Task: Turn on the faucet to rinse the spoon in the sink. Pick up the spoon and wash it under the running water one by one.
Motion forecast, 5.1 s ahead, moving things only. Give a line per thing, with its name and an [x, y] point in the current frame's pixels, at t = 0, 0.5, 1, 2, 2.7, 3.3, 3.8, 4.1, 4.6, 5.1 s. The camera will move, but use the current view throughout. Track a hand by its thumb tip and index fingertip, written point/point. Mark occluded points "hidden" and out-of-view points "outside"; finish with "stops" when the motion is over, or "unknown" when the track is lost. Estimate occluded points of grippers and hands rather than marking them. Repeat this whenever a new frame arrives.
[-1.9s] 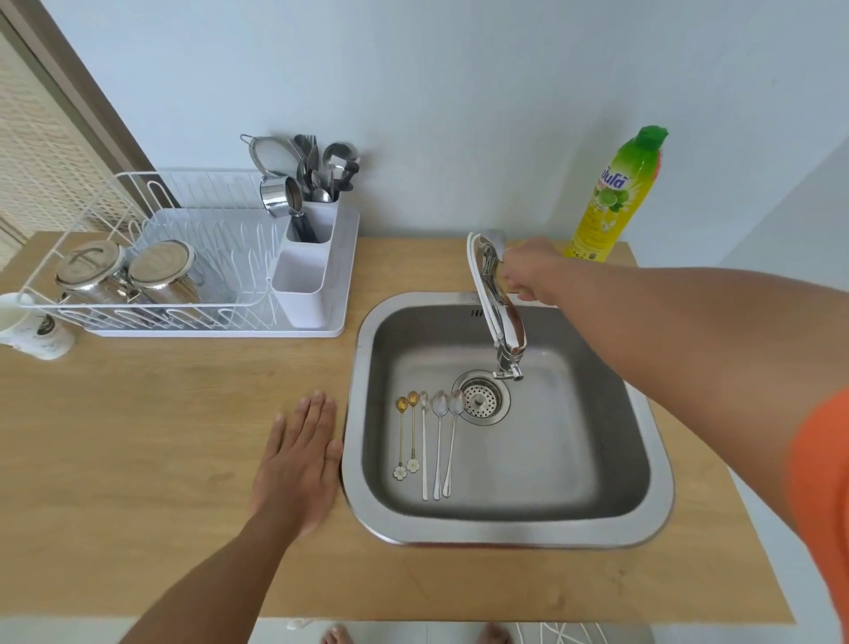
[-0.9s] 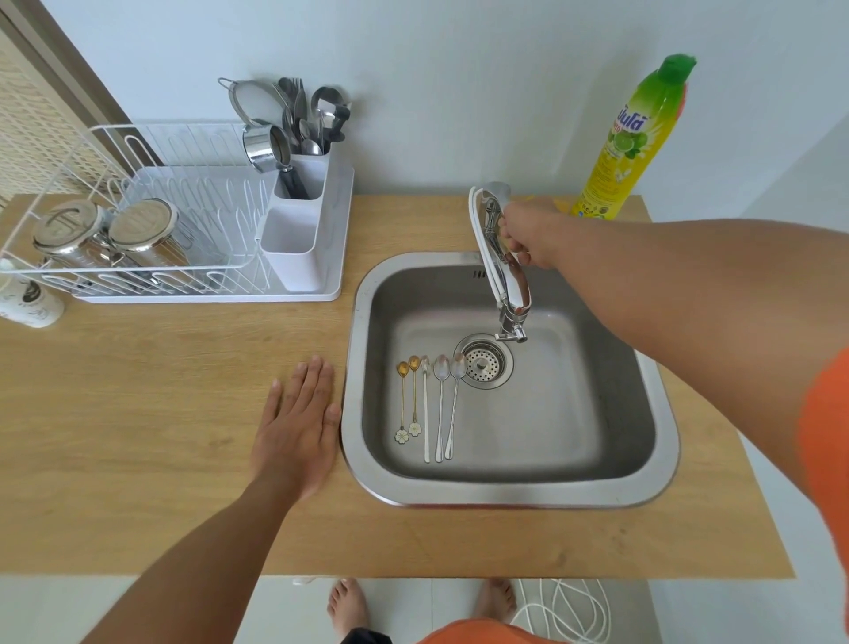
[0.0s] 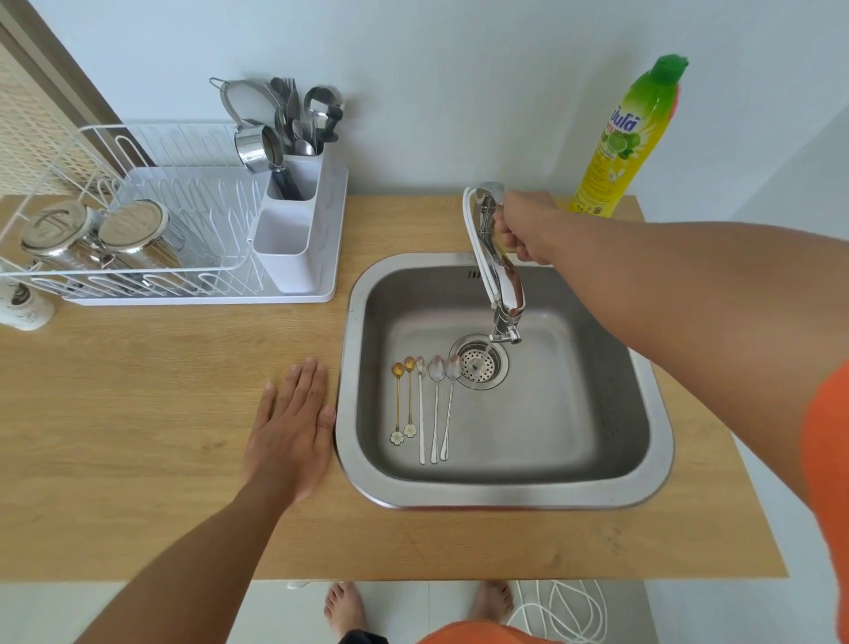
long silver spoon: [450, 404] [450, 404] [450, 404] [450, 404] [472, 411] [474, 404] [484, 408] [491, 398] [488, 397] [488, 405]
left hand: [325, 405]/[316, 364] [324, 406]/[317, 365] [328, 396]/[319, 365] [448, 399]/[443, 413] [469, 416]/[463, 425] [462, 387]/[481, 397] [470, 345]/[487, 372] [491, 352]/[495, 351] [485, 355]/[491, 364] [469, 342]/[487, 360]
right hand: [512, 210]/[501, 210] [510, 330]/[500, 338] [504, 404]/[496, 411] [499, 413]/[495, 423] [475, 411]/[470, 420] [470, 373]/[468, 376] [489, 383]/[476, 397] [494, 372]/[486, 390] [485, 369]/[478, 388] [491, 375]/[474, 387]

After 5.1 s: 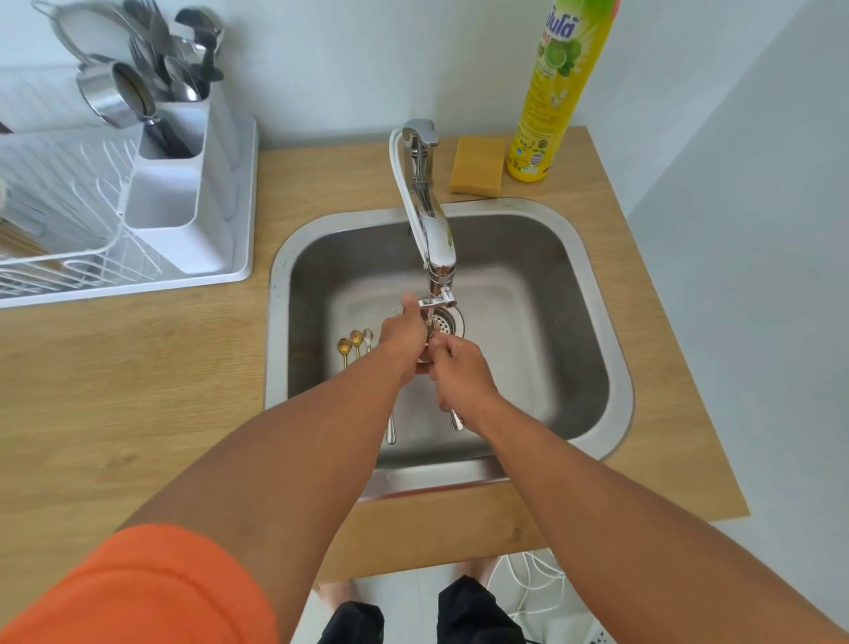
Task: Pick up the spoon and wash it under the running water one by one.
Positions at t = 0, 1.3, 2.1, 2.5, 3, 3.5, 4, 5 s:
long silver spoon: [440, 374] [447, 366] [437, 371] [428, 322] [427, 357] [455, 361] [468, 360] [472, 361]
long silver spoon: [391, 422] [391, 422] [391, 422] [391, 422] [391, 422] [391, 422] [424, 378] [486, 365]
left hand: [414, 308]/[436, 326] [438, 330]/[449, 328] [417, 300]/[436, 321] [415, 342]/[433, 356] [401, 371]/[420, 405] [392, 359]/[380, 349] [409, 361]/[400, 370] [426, 312]/[440, 320]
right hand: [438, 342]/[421, 358] [444, 350]/[428, 355] [425, 354]/[421, 354] [420, 316]/[414, 319] [422, 330]/[412, 334] [449, 348]/[446, 344] [465, 349]/[462, 346] [475, 343]/[464, 357]

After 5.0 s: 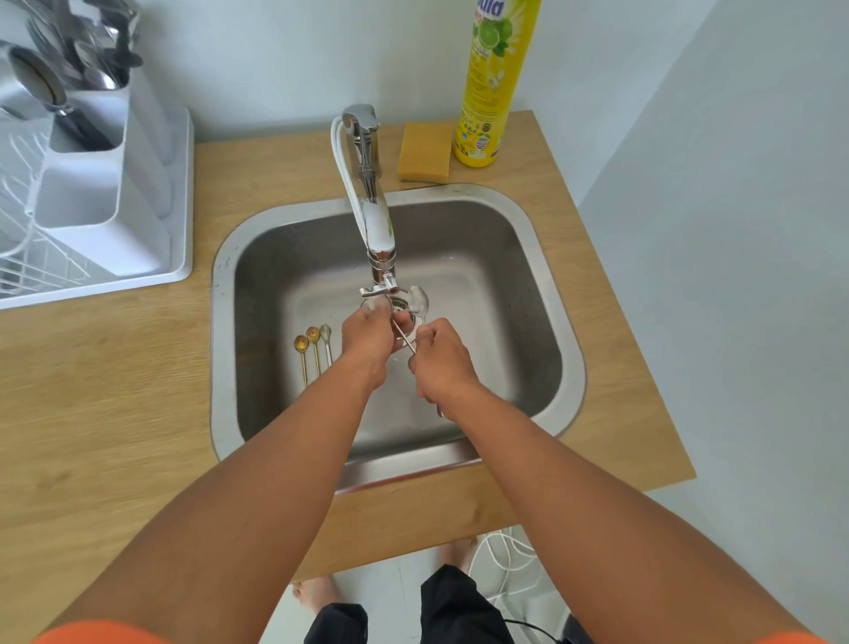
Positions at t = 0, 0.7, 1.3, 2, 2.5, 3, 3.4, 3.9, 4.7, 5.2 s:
long silver spoon: [428, 349] [425, 346] [428, 343] [430, 346] [440, 348] [430, 361] [440, 345] [414, 364] [415, 362] [429, 370]
long silver spoon: [410, 345] [408, 334] [414, 332] [405, 341] [416, 351] [412, 347] [421, 338] [400, 363] [402, 361] [434, 357]
slim small-bowled silver spoon: [329, 357] [329, 357] [329, 357] [329, 357] [329, 357] [329, 357] [329, 357] [329, 357] [329, 357] [342, 380]
left hand: [381, 303]/[396, 310] [374, 298]/[384, 301] [384, 298]/[393, 297] [393, 310]/[405, 309] [383, 294]/[405, 299] [388, 319]/[397, 308] [384, 298]/[394, 304] [378, 299]/[397, 307] [339, 338]/[343, 354] [340, 362]/[329, 373]
right hand: [430, 331]/[420, 345] [418, 324]/[411, 346] [423, 318]/[413, 338] [431, 321]/[416, 346] [440, 332]/[425, 344] [426, 343]/[414, 353] [443, 323]/[433, 343] [413, 345]/[401, 353] [416, 358]/[400, 355] [429, 367]/[416, 363]

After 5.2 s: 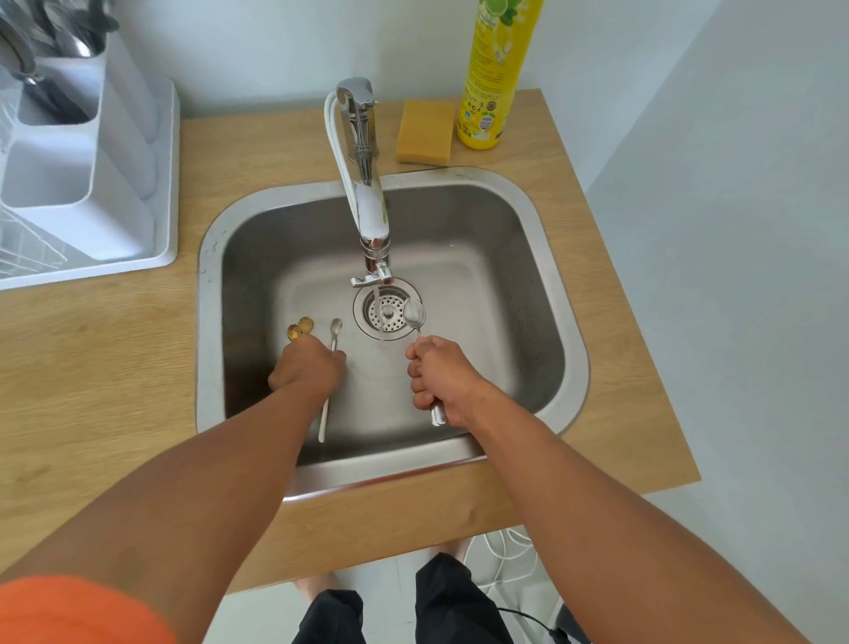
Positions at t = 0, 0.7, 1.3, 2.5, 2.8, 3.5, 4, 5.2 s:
long silver spoon: [426, 364] [433, 344] [417, 356] [398, 352] [404, 333] [428, 352] [431, 328] [431, 335]
long silver spoon: [424, 364] [430, 344] [415, 356] [395, 352] [402, 333] [426, 353] [428, 328] [428, 336]
slim small-bowled silver spoon: [329, 378] [410, 342] [394, 360] [351, 349] [366, 337] [398, 333] [399, 326] [385, 331]
left hand: [334, 353]/[322, 364] [399, 320]/[401, 328] [365, 309]/[379, 308] [316, 284]/[334, 301] [353, 293]/[343, 296] [334, 266]/[368, 281] [385, 295]/[404, 299] [355, 285]/[374, 288]
right hand: [426, 360]/[412, 356] [430, 325]/[418, 342] [413, 337]/[399, 352] [383, 332]/[373, 357] [396, 311]/[386, 328] [418, 326]/[406, 349] [420, 317]/[424, 343] [419, 327]/[417, 354]

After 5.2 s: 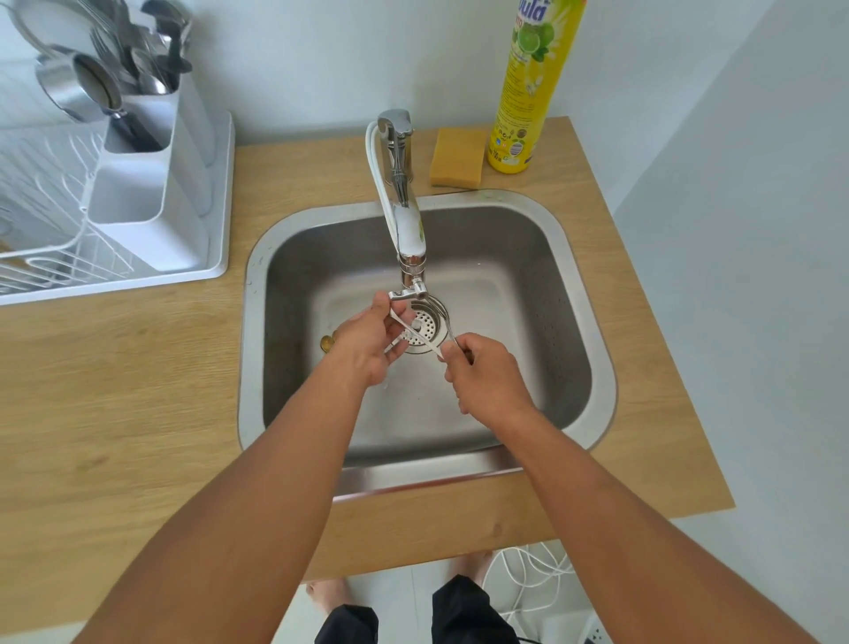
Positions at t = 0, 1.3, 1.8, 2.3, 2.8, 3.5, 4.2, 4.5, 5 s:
long silver spoon: [459, 349] [457, 384] [438, 375] [430, 383] [443, 370] [443, 380] [451, 352] [466, 342] [465, 350]
long silver spoon: [456, 349] [455, 384] [435, 375] [429, 383] [441, 370] [441, 380] [450, 352] [464, 342] [463, 350]
slim small-bowled silver spoon: [423, 340] [444, 377] [429, 371] [428, 380] [441, 369] [440, 378] [448, 352] [464, 342] [463, 350]
gold flower-handled spoon: [338, 360] [338, 360] [338, 360] [338, 360] [338, 360] [338, 360] [338, 360] [334, 361] [422, 332]
left hand: [388, 299]/[406, 303] [414, 299]/[409, 308] [398, 303]/[414, 313] [404, 304]/[410, 319] [413, 306]/[414, 310] [416, 312]/[408, 318] [341, 362]/[336, 359] [349, 363]/[335, 362] [425, 343]/[420, 350]
right hand: [448, 341]/[446, 367] [432, 355]/[420, 374] [425, 349]/[405, 372] [420, 359]/[400, 384] [441, 354]/[423, 373] [427, 364]/[414, 381] [444, 343]/[431, 354] [460, 334]/[445, 346] [459, 341]/[444, 351]

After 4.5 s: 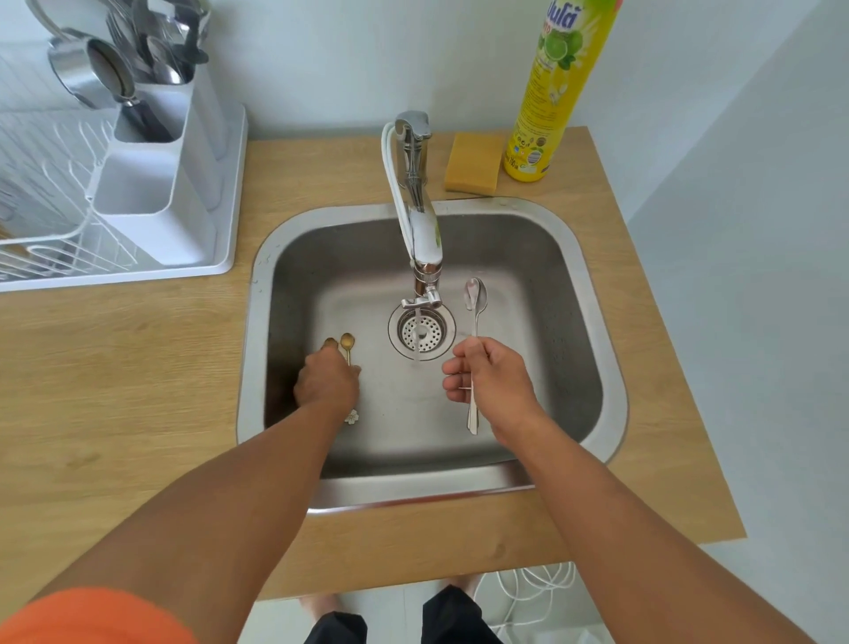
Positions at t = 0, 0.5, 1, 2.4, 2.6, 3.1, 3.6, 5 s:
gold flower-handled spoon: [350, 377] [447, 355] [441, 357] [449, 353] [449, 361] [456, 361] [465, 357] [447, 345]
left hand: [352, 368]/[338, 365] [433, 351]/[427, 358] [418, 329]/[414, 325] [400, 310]/[431, 320] [410, 309]/[428, 321] [402, 309]/[428, 316] [422, 321]/[435, 322] [405, 316]/[411, 309]
right hand: [469, 345]/[453, 356] [467, 351]/[451, 361] [460, 353]/[448, 372] [466, 353]/[453, 364] [472, 349]/[457, 363] [464, 353]/[451, 362] [477, 348]/[465, 370] [461, 359]/[449, 364]

